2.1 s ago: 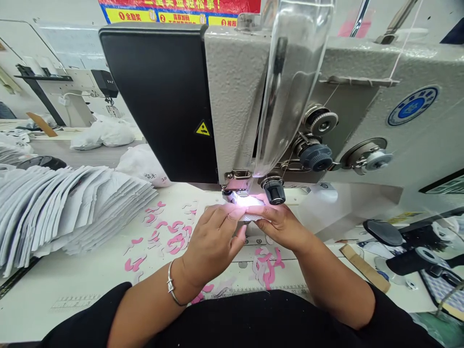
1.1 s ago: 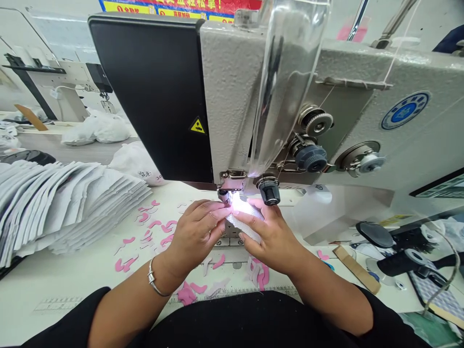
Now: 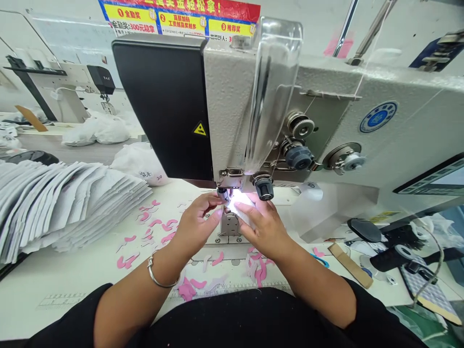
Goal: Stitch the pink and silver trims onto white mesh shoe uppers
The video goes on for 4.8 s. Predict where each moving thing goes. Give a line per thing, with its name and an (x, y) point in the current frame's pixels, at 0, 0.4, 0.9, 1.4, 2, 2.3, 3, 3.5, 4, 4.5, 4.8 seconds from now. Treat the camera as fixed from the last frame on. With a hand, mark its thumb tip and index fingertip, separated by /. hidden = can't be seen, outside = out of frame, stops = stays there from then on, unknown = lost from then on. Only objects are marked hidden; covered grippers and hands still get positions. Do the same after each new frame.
white mesh shoe upper: (238, 205) (236, 203) (228, 238) (236, 238) (228, 215) (244, 223) (246, 223) (245, 224) (244, 224) (234, 220) (236, 223)
curved pink trim piece: hidden hidden hidden hidden hidden hidden hidden hidden (152, 222) (190, 209) (230, 216)
left hand: (222, 210)/(224, 204) (223, 199)/(213, 197) (196, 211)/(210, 212) (222, 189)/(218, 187) (206, 214)/(203, 203) (155, 215)/(154, 214) (175, 224)/(172, 222) (146, 218)/(149, 215) (158, 226)/(154, 226) (197, 213)/(190, 213) (228, 211)/(224, 217)
right hand: (244, 220)/(236, 205) (253, 218)/(235, 205) (255, 229)/(236, 221) (256, 237)/(239, 228) (245, 222)/(235, 210) (263, 225)/(257, 213) (279, 213)/(276, 207) (277, 214)/(275, 208) (277, 213)/(274, 209) (259, 226)/(249, 218) (246, 221)/(241, 218)

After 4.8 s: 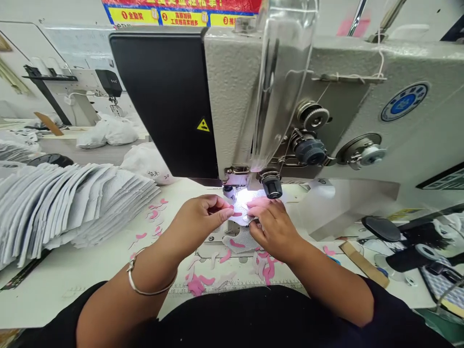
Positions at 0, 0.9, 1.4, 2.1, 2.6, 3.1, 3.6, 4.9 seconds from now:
curved pink trim piece: (236, 214) (235, 210) (237, 210) (238, 203) (239, 203) (239, 203) (240, 199) hidden
left hand: (235, 209)/(230, 215) (235, 202)/(229, 204) (235, 204)/(229, 206) (241, 200)/(234, 199) (238, 202)/(233, 198) (238, 202)/(232, 198) (227, 200)/(220, 192) (229, 212)/(238, 205)
right hand: (253, 219)/(247, 215) (253, 220)/(241, 217) (254, 219)/(243, 215) (259, 208)/(246, 207) (255, 209)/(244, 207) (256, 209)/(243, 206) (254, 210)/(242, 203) (256, 213)/(241, 205)

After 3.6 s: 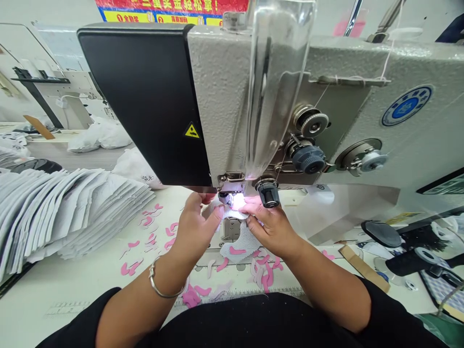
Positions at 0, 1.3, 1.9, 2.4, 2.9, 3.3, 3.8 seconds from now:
white mesh shoe upper: (238, 218) (242, 235) stops
left hand: (223, 207)/(215, 198) (225, 219)/(235, 212) (225, 216)/(235, 212) (228, 216)/(236, 213) (230, 214)/(234, 213) (232, 223)/(236, 213) (229, 222)/(235, 211)

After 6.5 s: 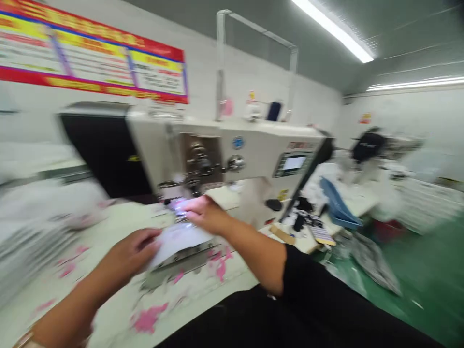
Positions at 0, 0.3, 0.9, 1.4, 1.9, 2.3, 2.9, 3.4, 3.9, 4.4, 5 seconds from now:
white mesh shoe upper: (180, 237) (176, 235) (178, 223) (180, 219) (180, 219) (180, 219) (180, 219) (180, 219) (180, 219) (181, 223) (180, 229)
curved pink trim piece: hidden hidden hidden hidden hidden hidden hidden (127, 259) (163, 263) (173, 223) (175, 227)
left hand: (163, 242)/(160, 237) (163, 238)/(159, 242) (159, 224)/(159, 223) (156, 289)/(154, 289) (115, 288)/(115, 283) (135, 250)/(128, 249) (131, 254)/(125, 255) (122, 258)/(125, 258) (162, 265)/(159, 268) (174, 219)/(170, 222) (175, 224)/(167, 231)
right hand: (183, 217)/(178, 214) (188, 210)/(183, 208) (204, 216)/(197, 212) (224, 231)/(219, 232) (220, 242)/(216, 243) (221, 240)/(217, 242) (220, 242)/(216, 244) (201, 255)/(199, 259) (164, 272)/(176, 274) (190, 228)/(182, 219) (193, 229)/(181, 226)

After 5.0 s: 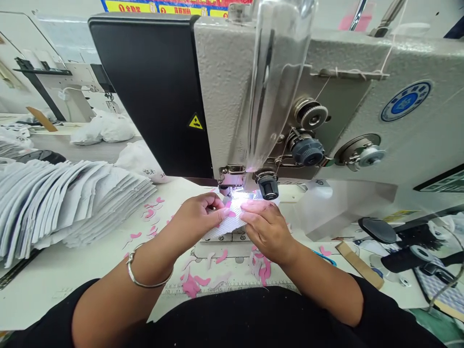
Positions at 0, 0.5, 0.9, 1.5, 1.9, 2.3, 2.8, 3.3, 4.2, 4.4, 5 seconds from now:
white mesh shoe upper: (233, 214) (230, 217) (231, 216) (232, 217) (233, 218) (234, 218) (233, 214) (231, 212) (231, 203) (233, 201) (237, 200)
curved pink trim piece: (230, 214) (231, 212) (231, 212) (235, 206) (235, 206) (237, 203) (237, 201) hidden hidden hidden hidden
left hand: (231, 211)/(222, 215) (232, 208)/(222, 209) (233, 206)/(226, 212) (236, 203)/(236, 203) (236, 205)/(236, 205) (238, 204)/(236, 205) (233, 203)/(233, 201) (222, 209)/(221, 205) (220, 206)/(213, 212) (219, 201)/(212, 206) (220, 189)/(209, 201)
right hand: (249, 222)/(237, 217) (247, 220)/(233, 215) (249, 218)/(237, 214) (250, 212)/(237, 210) (251, 208)/(239, 210) (252, 206)/(239, 208) (254, 206)/(238, 205) (251, 207)/(236, 204) (254, 217)/(236, 206) (250, 220)/(234, 207) (245, 220)/(234, 205)

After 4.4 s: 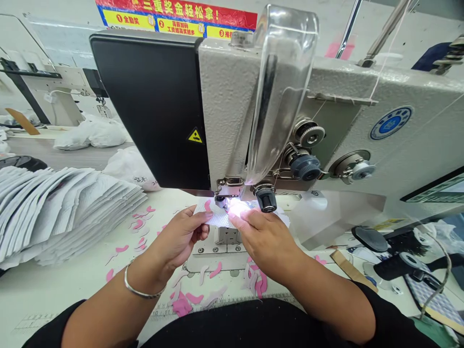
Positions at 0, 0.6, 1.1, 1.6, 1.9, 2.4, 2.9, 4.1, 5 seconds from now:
white mesh shoe upper: (228, 211) (232, 210) (231, 210) (221, 225) (226, 247) (229, 256) (222, 246) (217, 240) (224, 254)
curved pink trim piece: hidden hidden hidden hidden hidden hidden hidden (139, 244) (226, 226)
left hand: (215, 211)/(207, 217) (216, 199)/(204, 211) (214, 201)/(206, 210) (212, 243)/(209, 253) (181, 230)/(194, 232) (199, 260)/(195, 261) (197, 272)/(193, 273) (139, 246)/(136, 251) (228, 222)/(221, 226)
right hand: (247, 231)/(231, 217) (242, 231)/(230, 215) (244, 229)/(232, 218) (247, 225)/(239, 222) (254, 239)/(246, 243) (252, 237)/(240, 219) (243, 226)/(233, 215) (243, 231)/(235, 220) (243, 235)/(232, 234)

